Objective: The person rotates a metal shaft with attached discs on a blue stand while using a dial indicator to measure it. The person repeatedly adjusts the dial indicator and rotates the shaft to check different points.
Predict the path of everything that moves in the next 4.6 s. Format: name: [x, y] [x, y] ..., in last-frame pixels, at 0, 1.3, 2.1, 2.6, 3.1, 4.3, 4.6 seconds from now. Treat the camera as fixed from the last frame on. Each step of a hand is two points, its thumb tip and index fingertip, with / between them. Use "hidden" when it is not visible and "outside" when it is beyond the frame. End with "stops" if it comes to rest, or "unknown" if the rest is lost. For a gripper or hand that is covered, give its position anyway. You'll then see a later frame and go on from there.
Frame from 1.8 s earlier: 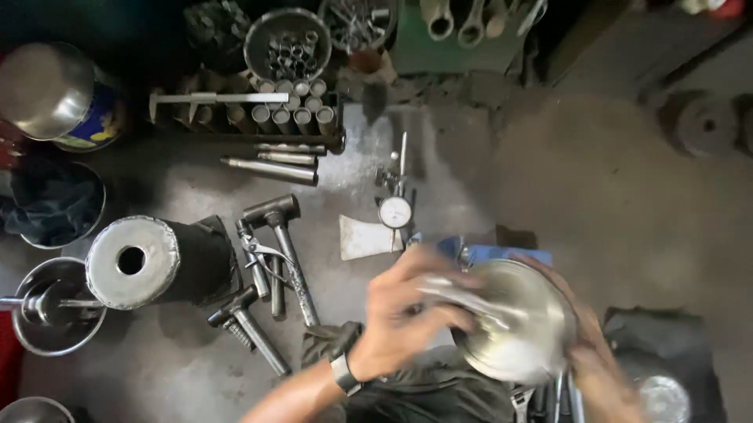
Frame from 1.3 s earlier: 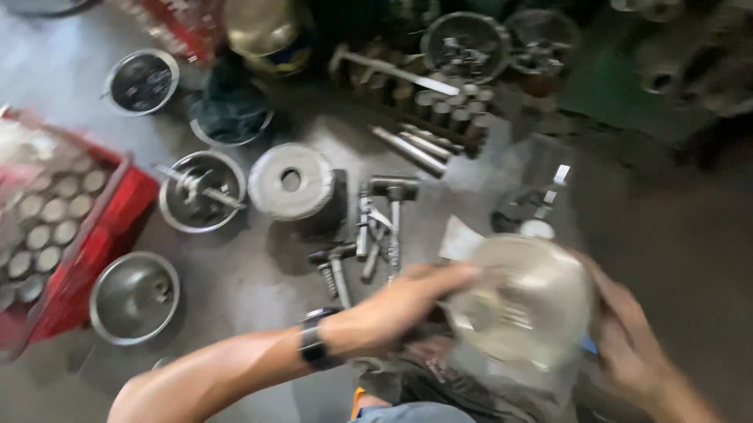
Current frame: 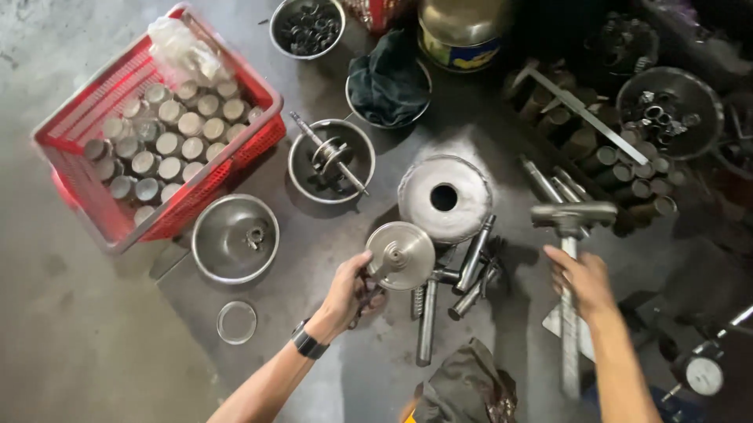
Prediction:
steel crankshaft with two discs and connecting rod: [399, 256] [398, 254] [374, 249] outside outside outside outside
large steel hammer: [571, 282] [456, 239] [527, 281] [512, 273] stops
left hand: [365, 252]/[371, 270] [377, 257]/[381, 263] [357, 261]/[364, 265] [479, 361]/[498, 365] outside [616, 422]/[608, 408] outside/[617, 419]
right hand: [549, 252]/[553, 262] [442, 246]/[442, 241] [533, 281]/[555, 249] outside outside outside outside

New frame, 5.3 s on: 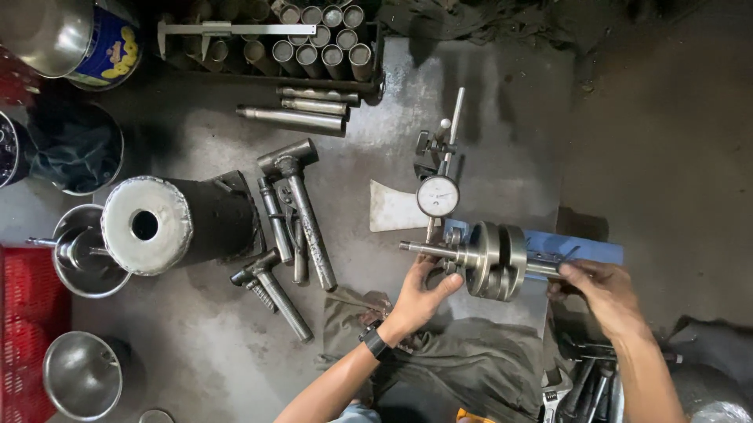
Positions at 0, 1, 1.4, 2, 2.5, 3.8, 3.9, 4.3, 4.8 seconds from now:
left hand: [458, 279]/[449, 254] [457, 278]/[450, 258] [456, 278]/[448, 253] [455, 278]/[448, 260] [450, 279]/[441, 260] [431, 285]/[429, 265] [431, 285]/[429, 264] [427, 279]/[425, 263] [432, 263]/[435, 253]
right hand: [565, 268]/[560, 271] [557, 281]/[559, 263] [559, 268]/[557, 272] [557, 273]/[557, 269] [558, 267]/[563, 265] [557, 269]/[550, 275] [555, 276]/[552, 273] [559, 272]/[548, 253] [546, 271]/[540, 264]

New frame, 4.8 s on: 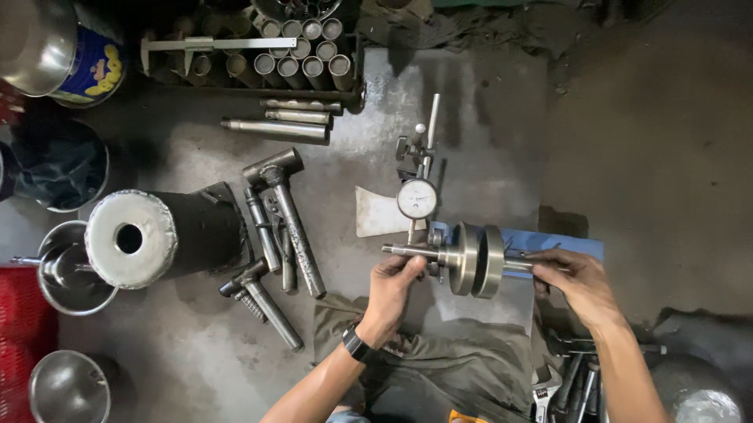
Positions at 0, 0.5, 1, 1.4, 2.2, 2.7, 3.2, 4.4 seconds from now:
steel crankshaft with two discs and connecting rod: [475, 260] [526, 320] [437, 305] [492, 376] [504, 282] [484, 255] [479, 247] [453, 257]
left hand: [422, 262]/[426, 252] [420, 286]/[450, 264] [395, 251]/[427, 269] [489, 262]/[511, 299] [435, 290]/[435, 267] [395, 230]/[385, 207] [396, 169]/[394, 127] [384, 252]/[384, 231]
right hand: [535, 266]/[530, 260] [613, 373]/[626, 339] [488, 335]/[475, 321] outside/[599, 385] [545, 287]/[537, 268] [500, 259]/[499, 242] [496, 266]/[497, 246] [544, 259]/[531, 272]

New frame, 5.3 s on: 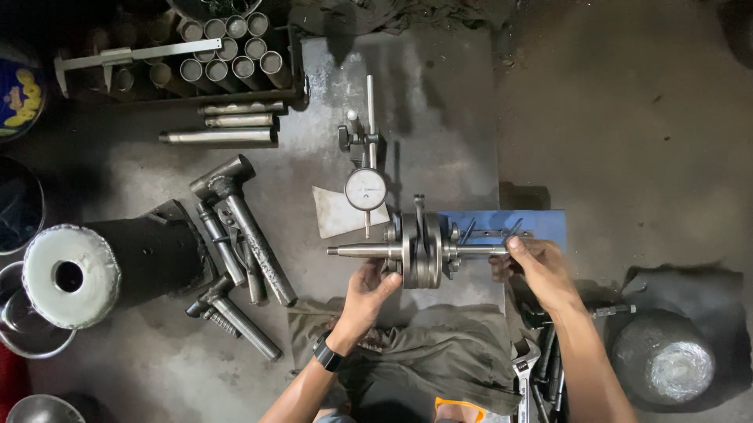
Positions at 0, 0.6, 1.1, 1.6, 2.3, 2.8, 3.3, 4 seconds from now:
steel crankshaft with two discs and connecting rod: [421, 250] [428, 251] [438, 255] [440, 255] [448, 253] [461, 257] stops
dial indicator on magnetic stand: [366, 189] [366, 189] [366, 189] [366, 189] [388, 191] [396, 197] stops
left hand: [398, 278]/[395, 262] [400, 278]/[398, 260] [405, 282]/[404, 255] [408, 283]/[405, 252] [377, 180]/[358, 125] [381, 168]/[370, 128] stops
right hand: [510, 242]/[500, 251] [503, 261]/[504, 244] [525, 242]/[509, 261] [512, 265]/[514, 250] [545, 241]/[523, 245] [554, 242]/[533, 244] [548, 249]/[547, 254] [529, 265]/[531, 259]

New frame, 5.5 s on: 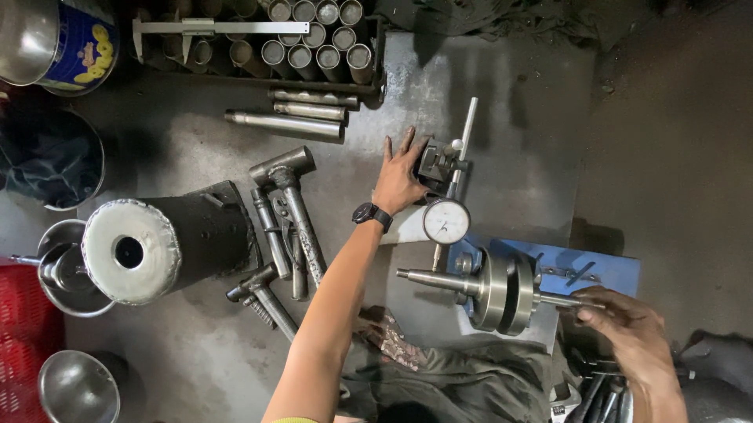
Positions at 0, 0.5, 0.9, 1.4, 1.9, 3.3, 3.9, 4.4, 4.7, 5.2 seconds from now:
right hand: [584, 310]/[582, 298] [590, 302]/[584, 305] [581, 315]/[583, 298] [584, 309]/[585, 301] [590, 305]/[591, 303] [595, 300]/[577, 302] [582, 312]/[582, 298] [579, 310]/[581, 297] [578, 314]/[582, 292] [582, 305]/[580, 300]

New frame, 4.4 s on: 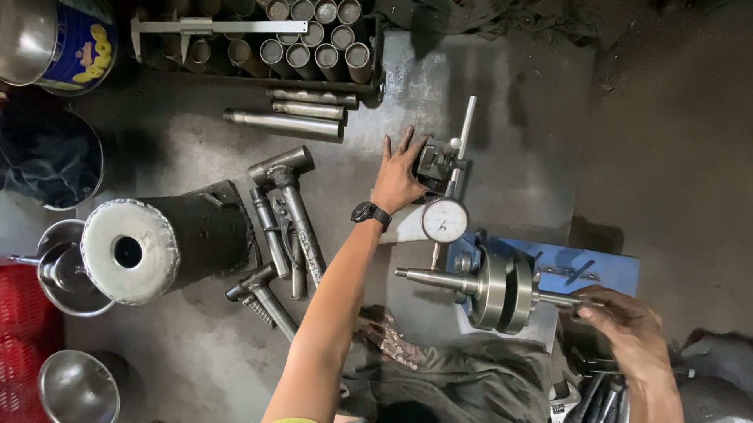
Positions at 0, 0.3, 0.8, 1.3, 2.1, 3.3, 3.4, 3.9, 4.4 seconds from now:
steel crankshaft with two discs and connecting rod: [502, 288] [503, 289] [501, 287] [503, 284] [494, 277] stops
left hand: [429, 186]/[428, 135] [432, 185]/[429, 134] [429, 186]/[427, 135] [420, 235]/[408, 206] [459, 307]/[452, 272] stops
right hand: [582, 309]/[584, 296] [581, 313]/[585, 291] [585, 304]/[583, 299] [578, 311]/[586, 281] [571, 300]/[575, 282] [578, 289]/[572, 283] [577, 288]/[572, 283] [573, 299]/[573, 280] [570, 300]/[574, 281]

